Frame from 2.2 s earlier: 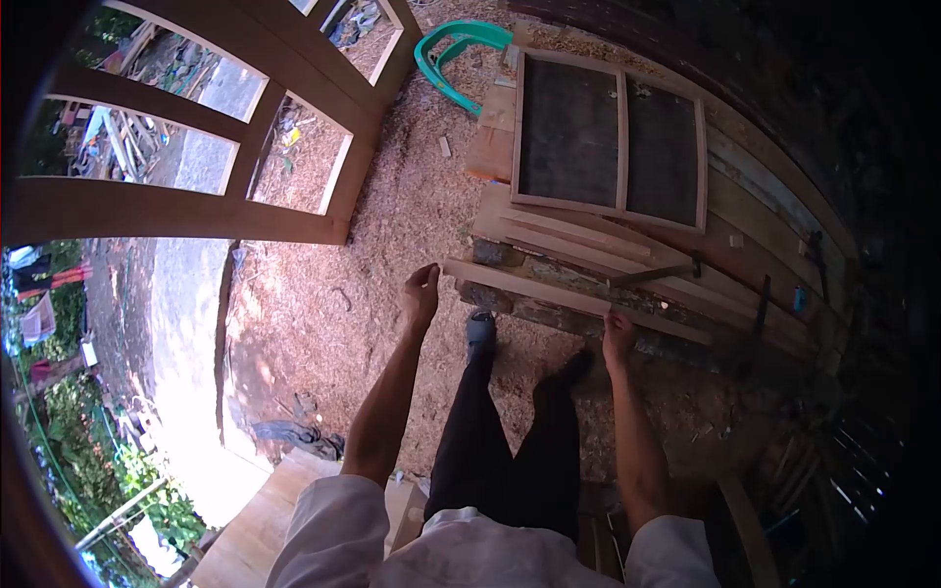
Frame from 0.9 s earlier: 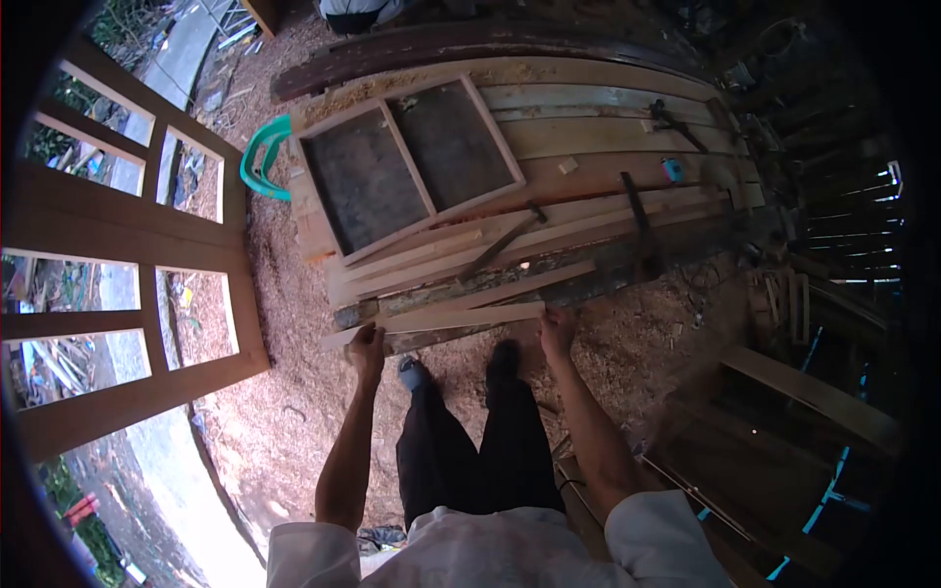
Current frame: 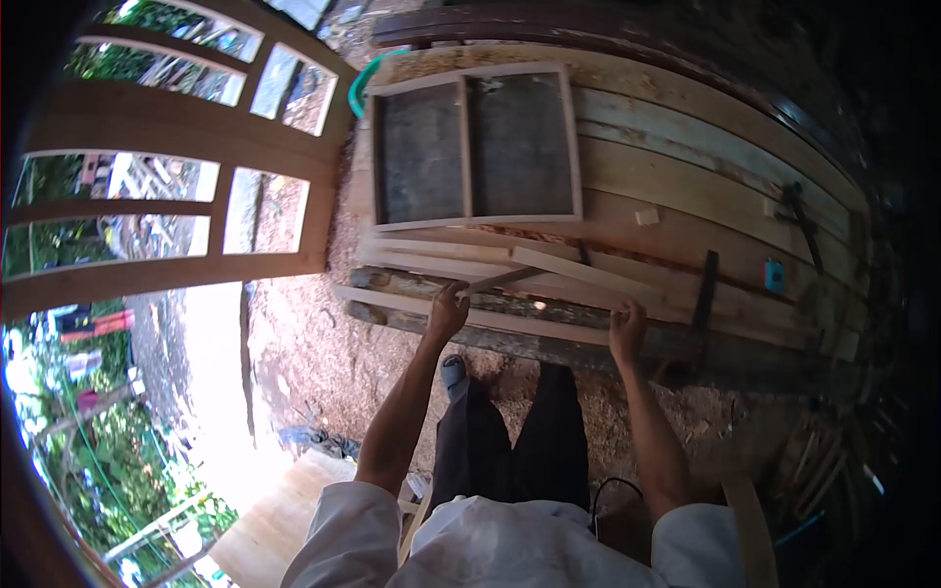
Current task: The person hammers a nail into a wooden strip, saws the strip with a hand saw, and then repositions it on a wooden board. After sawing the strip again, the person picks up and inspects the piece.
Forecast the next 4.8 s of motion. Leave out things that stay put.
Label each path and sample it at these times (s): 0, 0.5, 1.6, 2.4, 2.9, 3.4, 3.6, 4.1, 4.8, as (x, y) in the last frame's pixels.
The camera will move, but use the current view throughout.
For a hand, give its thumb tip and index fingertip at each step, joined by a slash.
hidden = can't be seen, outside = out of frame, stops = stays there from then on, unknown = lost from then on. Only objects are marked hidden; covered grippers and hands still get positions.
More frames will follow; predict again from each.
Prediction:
long pale wooden strip: (478, 318) (443, 311) (305, 308) (353, 340) (418, 337) (416, 320) (384, 310) (366, 301) (339, 293)
left hand: (467, 295)/(466, 282) (341, 293)/(339, 293) (217, 258)/(226, 239) (235, 283)/(245, 273) (327, 305)/(329, 296) (338, 294)/(328, 280) (345, 307)/(341, 288) (341, 299)/(348, 286) (320, 292)/(324, 281)
right hand: (619, 310)/(630, 300) (472, 333)/(471, 308) (398, 331)/(391, 313) (458, 375)/(461, 337) (499, 353)/(494, 336) (461, 334)/(458, 320) (423, 321)/(420, 306) (427, 313)/(421, 292) (438, 319)/(440, 304)

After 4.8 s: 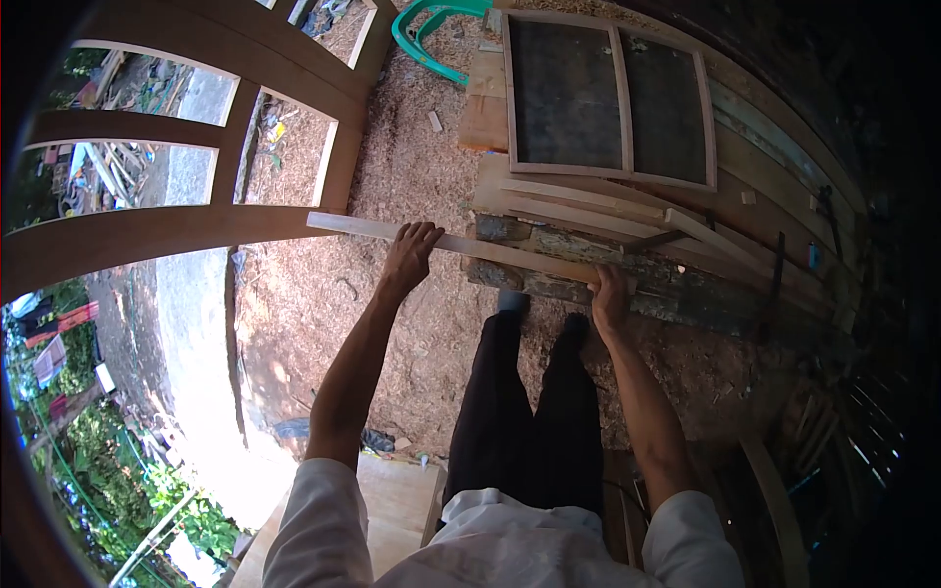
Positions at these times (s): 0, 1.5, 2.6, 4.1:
left hand: (432, 247)/(442, 230) (523, 220)/(504, 198) (511, 206)/(504, 212) (692, 367)/(683, 364)
right hand: (595, 281)/(600, 264) (544, 305)/(569, 255) (554, 226)/(572, 204) (719, 442)/(712, 440)

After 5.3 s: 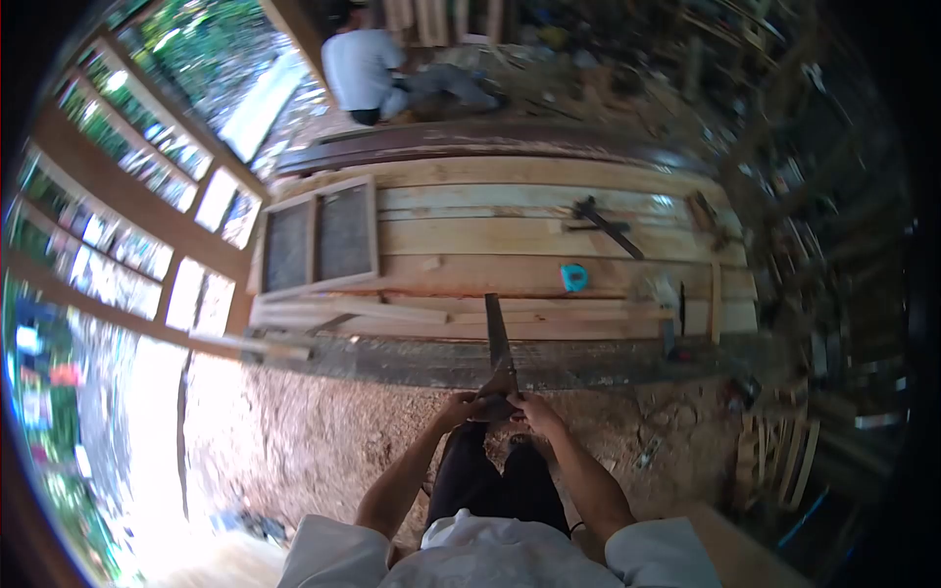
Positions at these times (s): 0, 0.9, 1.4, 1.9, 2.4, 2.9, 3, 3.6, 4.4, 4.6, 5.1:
hand saw with wooden handle: (500, 360) (332, 480) (246, 466) (223, 382) (224, 343) (230, 354) (227, 347) (232, 358) stops
left hand: (484, 395)/(485, 394) (332, 488)/(353, 479) (244, 477)/(254, 469) (212, 415)/(222, 411) (210, 356)/(214, 357) (226, 336)/(227, 329) (230, 339)/(231, 334) (237, 342)/(238, 338) stops
right hand: (512, 390)/(509, 395) (347, 494)/(353, 493) (240, 470)/(251, 477) (214, 387)/(221, 393) (220, 346)/(224, 357) (223, 375)/(227, 386) (219, 372)/(222, 383) (223, 382)/(227, 390) (224, 383)/(224, 396) stops

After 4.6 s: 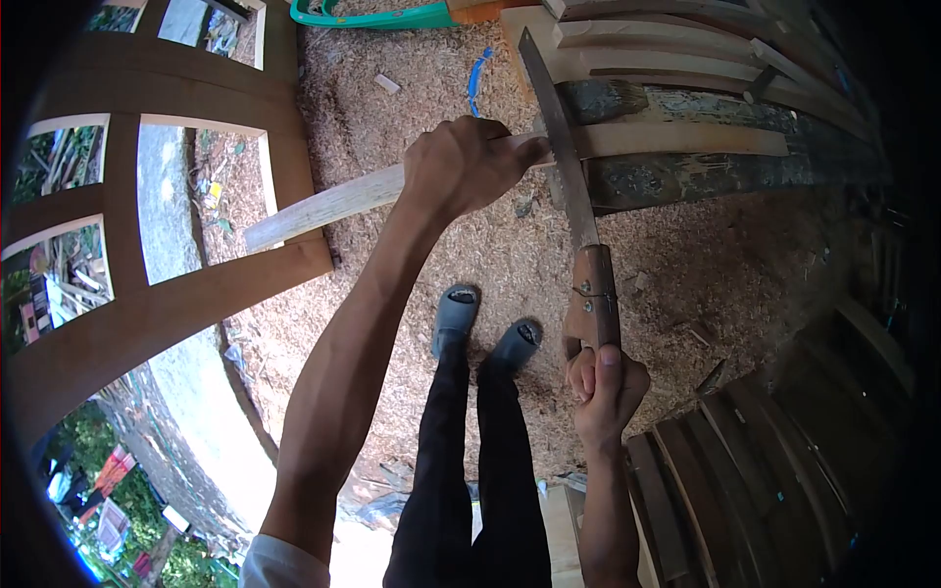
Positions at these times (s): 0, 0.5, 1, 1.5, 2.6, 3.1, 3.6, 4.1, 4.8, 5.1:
long pale wooden strip: (522, 150) (515, 151) (505, 157) (507, 158) (507, 164) (511, 162) (513, 156) (523, 153) (515, 151) (513, 148)
hand saw with wooden handle: (582, 220) (584, 232) (584, 248) (588, 259) (593, 282) (582, 243) (574, 203) (571, 207) (589, 299) (569, 181)
left hand: (550, 144)/(498, 162) (546, 146)/(494, 171) (540, 147)/(510, 151) (544, 143)/(501, 159) (541, 142)/(503, 151) (542, 149)/(506, 149) (546, 145)/(502, 147) (548, 147)/(507, 150) (543, 150)/(503, 143) (547, 150)/(503, 160)
right hand: (609, 346)/(594, 390) (600, 360)/(591, 398) (593, 375)/(575, 406) (592, 390)/(577, 414) (595, 409)/(589, 442) (590, 368)/(579, 401) (589, 328)/(577, 369) (585, 324)/(577, 367) (596, 417)/(589, 440) (591, 313)/(585, 362)

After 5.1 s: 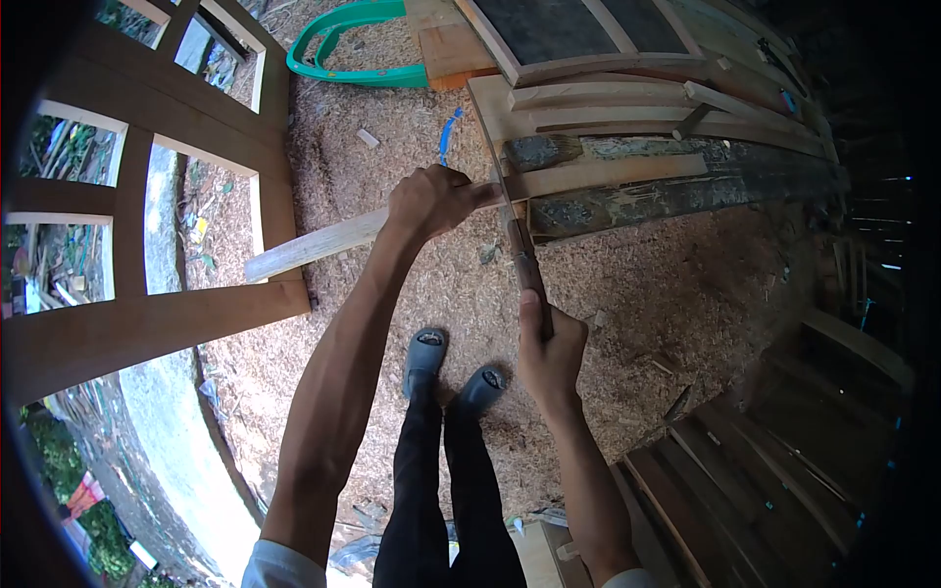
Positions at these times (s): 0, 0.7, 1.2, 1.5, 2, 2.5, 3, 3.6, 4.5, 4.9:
hand saw with wooden handle: (510, 210) (557, 333) (538, 301) (530, 267) (530, 265) (521, 221) (509, 193) (523, 240) (524, 237) (525, 246)
left hand: (497, 191)/(465, 202) (499, 193)/(466, 207) (496, 191)/(465, 205) (497, 191)/(467, 200) (502, 193)/(468, 201) (499, 195)/(467, 203) (501, 194)/(469, 203) (501, 193)/(468, 205) (480, 215)/(481, 184) (484, 216)/(481, 185)
right hand: (531, 305)/(532, 352) (565, 432)/(556, 458) (551, 396)/(548, 424) (548, 362)/(543, 403) (550, 364)/(546, 403) (543, 310)/(539, 355) (530, 269)/(530, 318) (544, 337)/(536, 378) (544, 324)/(542, 364) (541, 328)/(535, 373)

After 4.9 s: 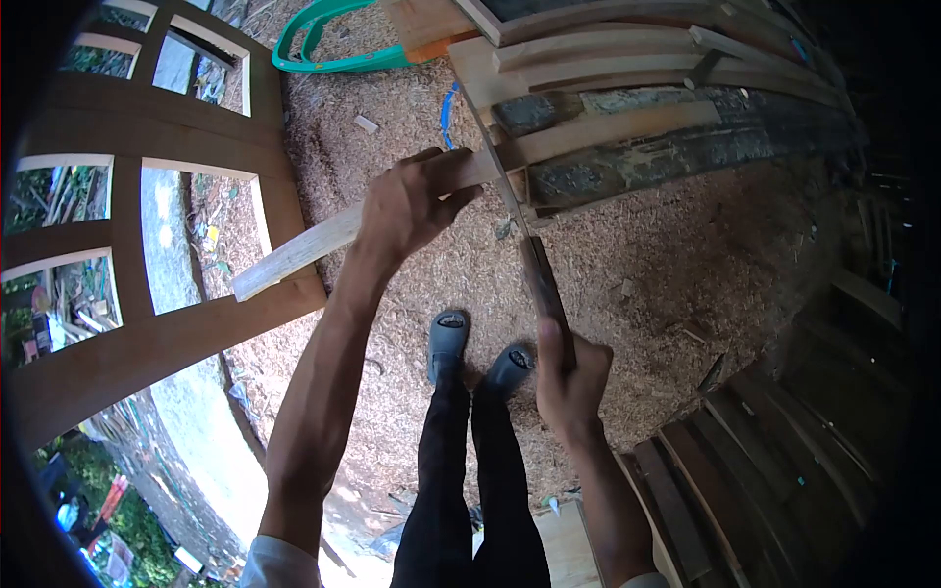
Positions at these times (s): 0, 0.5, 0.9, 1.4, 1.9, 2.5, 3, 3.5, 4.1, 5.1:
long pale wooden strip: (475, 168) (469, 172) (466, 173) (474, 170) (488, 164) (481, 169) (494, 163) (501, 163) (494, 186) (509, 156)
hand saw with wooden handle: (522, 223) (551, 305) (559, 313) (598, 224) (633, 276) (583, 208) (594, 213) (671, 289) (647, 150) (694, 133)
left hand: (475, 193)/(469, 157) (482, 192)/(464, 160) (482, 193)/(461, 159) (486, 200)/(454, 171) (481, 190)/(460, 168) (451, 187)/(455, 160) (493, 196)/(456, 175) (499, 186)/(451, 197) (467, 230)/(454, 208) (474, 182)/(476, 159)
right hand: (546, 319)/(546, 368) (575, 406)/(571, 438) (572, 440)/(576, 445) (622, 366)/(609, 375) (652, 398)/(641, 401) (606, 326)/(603, 348) (625, 332)/(617, 354) (687, 408)/(675, 430) (708, 278)/(707, 324) (758, 277)/(758, 320)

